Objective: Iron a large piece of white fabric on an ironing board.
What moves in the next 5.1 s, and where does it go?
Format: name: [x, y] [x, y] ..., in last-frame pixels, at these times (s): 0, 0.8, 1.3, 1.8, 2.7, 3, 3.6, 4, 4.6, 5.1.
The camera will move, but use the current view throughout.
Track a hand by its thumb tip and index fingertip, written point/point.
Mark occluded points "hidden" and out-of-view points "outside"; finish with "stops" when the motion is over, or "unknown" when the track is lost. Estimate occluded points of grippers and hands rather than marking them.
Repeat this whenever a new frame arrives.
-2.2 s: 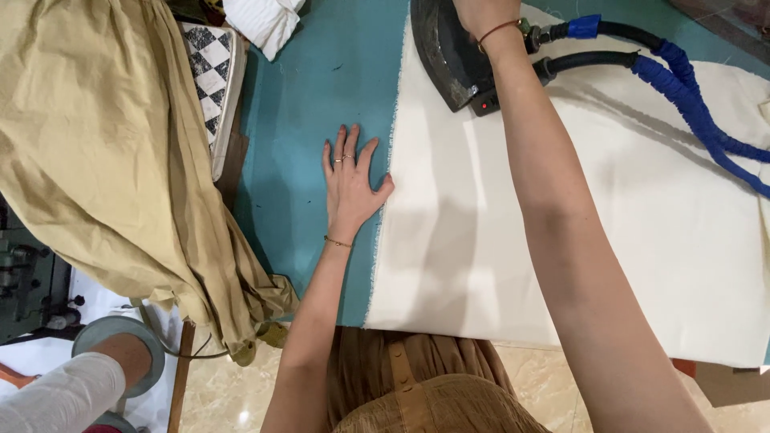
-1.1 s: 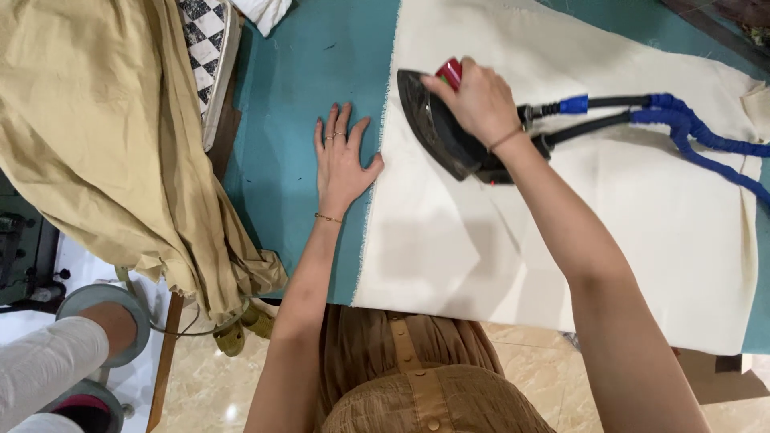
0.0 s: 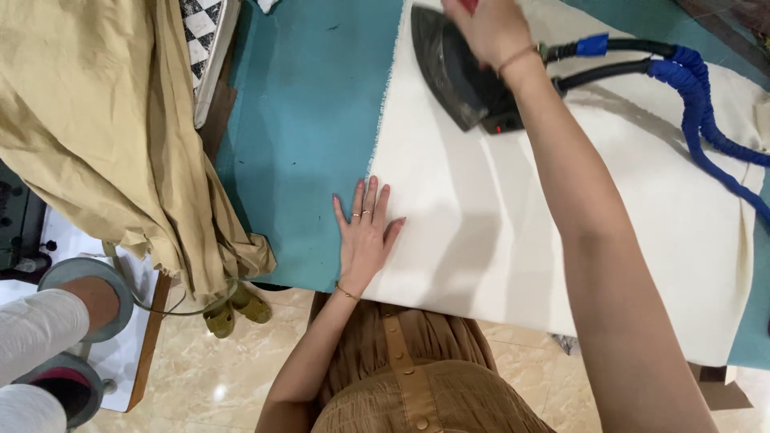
black steam iron with red handle: [464, 70] [448, 208] [442, 184] [429, 184] [411, 115] [412, 89] [425, 98] [441, 170] [472, 188] [463, 67]
left hand: [402, 221]/[384, 186] [360, 221]/[358, 207] [368, 224]/[362, 208] [388, 226]/[350, 202] [386, 240]/[345, 224] [386, 234]/[344, 218] [390, 232]/[349, 212] [399, 229]/[356, 211] [388, 199]/[380, 181] [394, 126]/[392, 107]
right hand: [446, 3]/[467, 17] [418, 189]/[450, 186] [408, 159]/[446, 155] [385, 152]/[418, 139] [360, 83]/[405, 73] [366, 50]/[404, 37] [382, 55]/[419, 44] [401, 143]/[429, 132] [440, 163]/[475, 162] outside/[478, 15]

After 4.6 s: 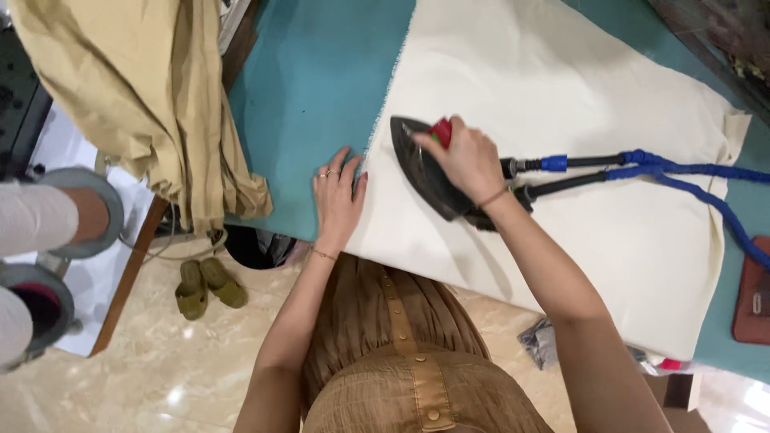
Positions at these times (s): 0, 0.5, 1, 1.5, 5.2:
black steam iron with red handle: [443, 168] [443, 60] [447, 10] [446, 6] outside
left hand: [363, 177]/[356, 158] [373, 107]/[373, 88] [375, 104]/[369, 82] [375, 104]/[367, 81] [358, 106]/[358, 79]
right hand: [413, 140]/[448, 145] outside/[459, 14] outside outside outside

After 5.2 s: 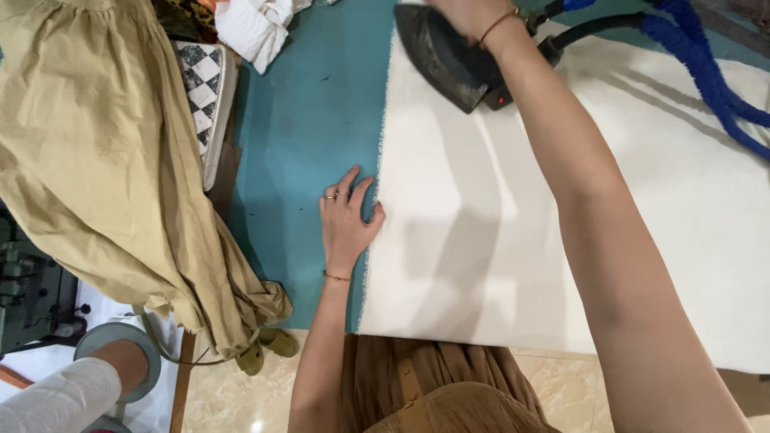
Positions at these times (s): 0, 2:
black steam iron with red handle: [452, 54] [620, 81]
left hand: [376, 205]/[370, 181] [531, 253]/[517, 224]
right hand: [422, 5]/[446, 17] [598, 31]/[617, 35]

